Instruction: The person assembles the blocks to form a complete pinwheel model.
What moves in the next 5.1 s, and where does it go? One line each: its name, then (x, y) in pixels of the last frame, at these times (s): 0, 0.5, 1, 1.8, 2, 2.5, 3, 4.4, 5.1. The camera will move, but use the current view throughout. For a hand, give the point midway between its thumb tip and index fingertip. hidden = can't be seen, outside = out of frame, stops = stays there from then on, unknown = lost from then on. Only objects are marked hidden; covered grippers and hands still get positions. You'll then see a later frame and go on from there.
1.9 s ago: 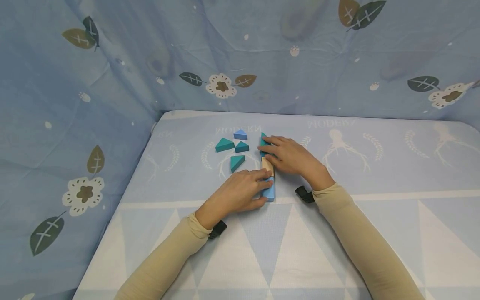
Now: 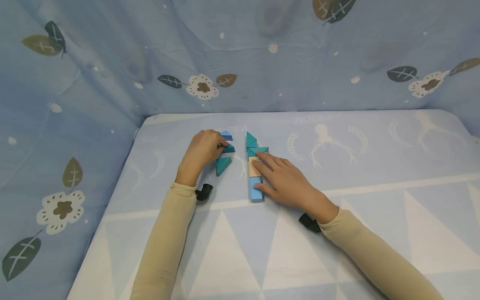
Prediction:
small teal triangle block: (229, 148) (234, 146) (238, 147) (243, 147) (243, 145) stops
large teal triangle block: (205, 147) (205, 147) (205, 147) (205, 147) (205, 147) (205, 147) (205, 147) (211, 147) (221, 147)
left hand: (224, 146) (228, 145) (232, 146) (239, 150) (239, 151) (240, 150) (241, 149) (204, 145) (215, 146)

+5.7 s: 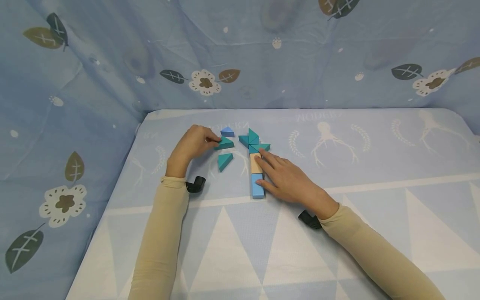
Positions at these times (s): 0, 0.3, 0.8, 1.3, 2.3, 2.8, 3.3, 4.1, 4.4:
large teal triangle block: (225, 143) (231, 143) (237, 143) stops
small blue triangle block: (227, 132) (227, 132) (227, 132) (227, 132) (227, 132) (230, 132) (223, 139) (221, 148) (223, 150)
left hand: (218, 143) (224, 142) (230, 143) (232, 143) (221, 133) (226, 134) (222, 142) (215, 150) (216, 152)

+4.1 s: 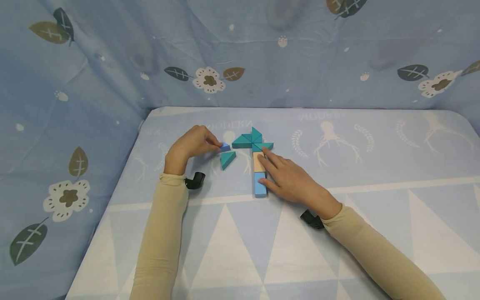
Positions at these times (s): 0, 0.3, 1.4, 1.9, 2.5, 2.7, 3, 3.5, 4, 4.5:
small blue triangle block: (225, 147) (226, 148) (236, 151) (239, 152) (243, 152) (244, 151) stops
left hand: (218, 148) (219, 150) (229, 151) (232, 151) (236, 150) (239, 151) (241, 151) (242, 150) (243, 150) (236, 145)

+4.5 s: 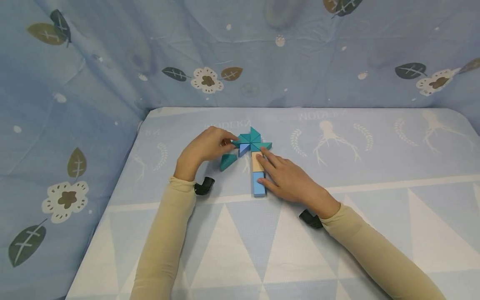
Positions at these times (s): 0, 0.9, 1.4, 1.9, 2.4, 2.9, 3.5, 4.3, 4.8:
large teal triangle block: (228, 161) (229, 161) (232, 163) (235, 163) (239, 159) (241, 158) (245, 156) stops
left hand: (234, 145) (225, 161) (228, 162) (228, 165) (233, 172) (234, 169) (241, 166) (245, 165) (245, 165)

